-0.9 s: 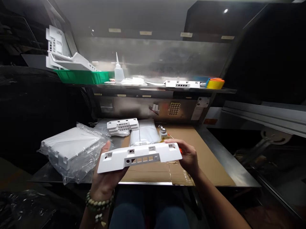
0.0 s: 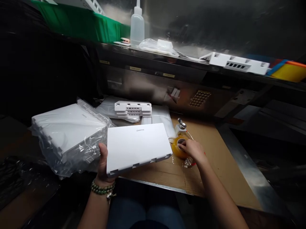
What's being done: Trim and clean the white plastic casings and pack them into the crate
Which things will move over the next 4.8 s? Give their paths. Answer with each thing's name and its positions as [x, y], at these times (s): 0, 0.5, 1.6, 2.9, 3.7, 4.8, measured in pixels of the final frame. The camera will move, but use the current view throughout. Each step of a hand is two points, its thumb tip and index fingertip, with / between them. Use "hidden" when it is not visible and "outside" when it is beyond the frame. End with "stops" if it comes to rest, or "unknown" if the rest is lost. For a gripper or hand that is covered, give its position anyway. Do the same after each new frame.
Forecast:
white plastic casing: [138, 148] [145, 153] [157, 162] [151, 152] [148, 150] [131, 154]
small white sponge: hidden [192, 141] [200, 151] [210, 153] hidden [176, 159]
left hand: [100, 142]/[123, 134] [100, 152]/[124, 141] [142, 162]/[139, 156] [132, 147]/[144, 135] [135, 139]/[150, 133] [104, 149]/[114, 139]
right hand: [180, 145]/[181, 147] [190, 142]/[189, 141] [200, 155]/[199, 151] [210, 156]/[207, 148] [148, 179]/[139, 175] [182, 162]/[180, 156]

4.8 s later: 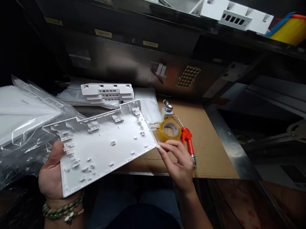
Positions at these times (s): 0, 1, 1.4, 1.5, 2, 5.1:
white plastic casing: [106, 146] [116, 165] [117, 165] [117, 166] [118, 167] [59, 212]
small white sponge: [158, 146] [163, 124] [158, 125] [160, 126] [171, 125] [170, 130]
left hand: [60, 145]/[79, 130] [73, 154]/[85, 136] [80, 159]/[83, 136] [77, 161]/[79, 137] [79, 159]/[78, 137] [61, 221]/[56, 216]
right hand: [164, 148]/[162, 142] [169, 126]/[167, 123] [163, 128]/[159, 125] [163, 129]/[159, 125] [173, 128]/[171, 126] unknown

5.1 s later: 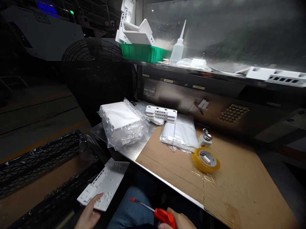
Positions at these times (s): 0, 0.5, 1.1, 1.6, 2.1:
white plastic casing: [105, 184] [129, 184] [176, 183] [236, 182] [242, 186]
red air blow gun: hidden [197, 211] [249, 175] hidden hidden

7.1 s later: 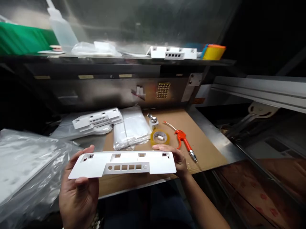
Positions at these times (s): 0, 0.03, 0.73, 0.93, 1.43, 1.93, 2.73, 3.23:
white plastic casing: [123, 164] [122, 165] [132, 169] [132, 170] [134, 165] [130, 166] [125, 169] [137, 166]
left hand: [83, 174]/[85, 151] [80, 179]/[82, 154] [92, 197]/[74, 170] [95, 200]/[72, 175] [80, 170]/[112, 157] [66, 184]/[99, 163] [93, 175]/[99, 172] [105, 182]/[112, 176]
right hand: [166, 158]/[161, 149] [163, 159]/[160, 149] [162, 158]/[158, 151] [159, 162]/[158, 150] [169, 166]/[165, 158] [171, 155]/[159, 154] [163, 162]/[158, 153] [165, 159]/[161, 154]

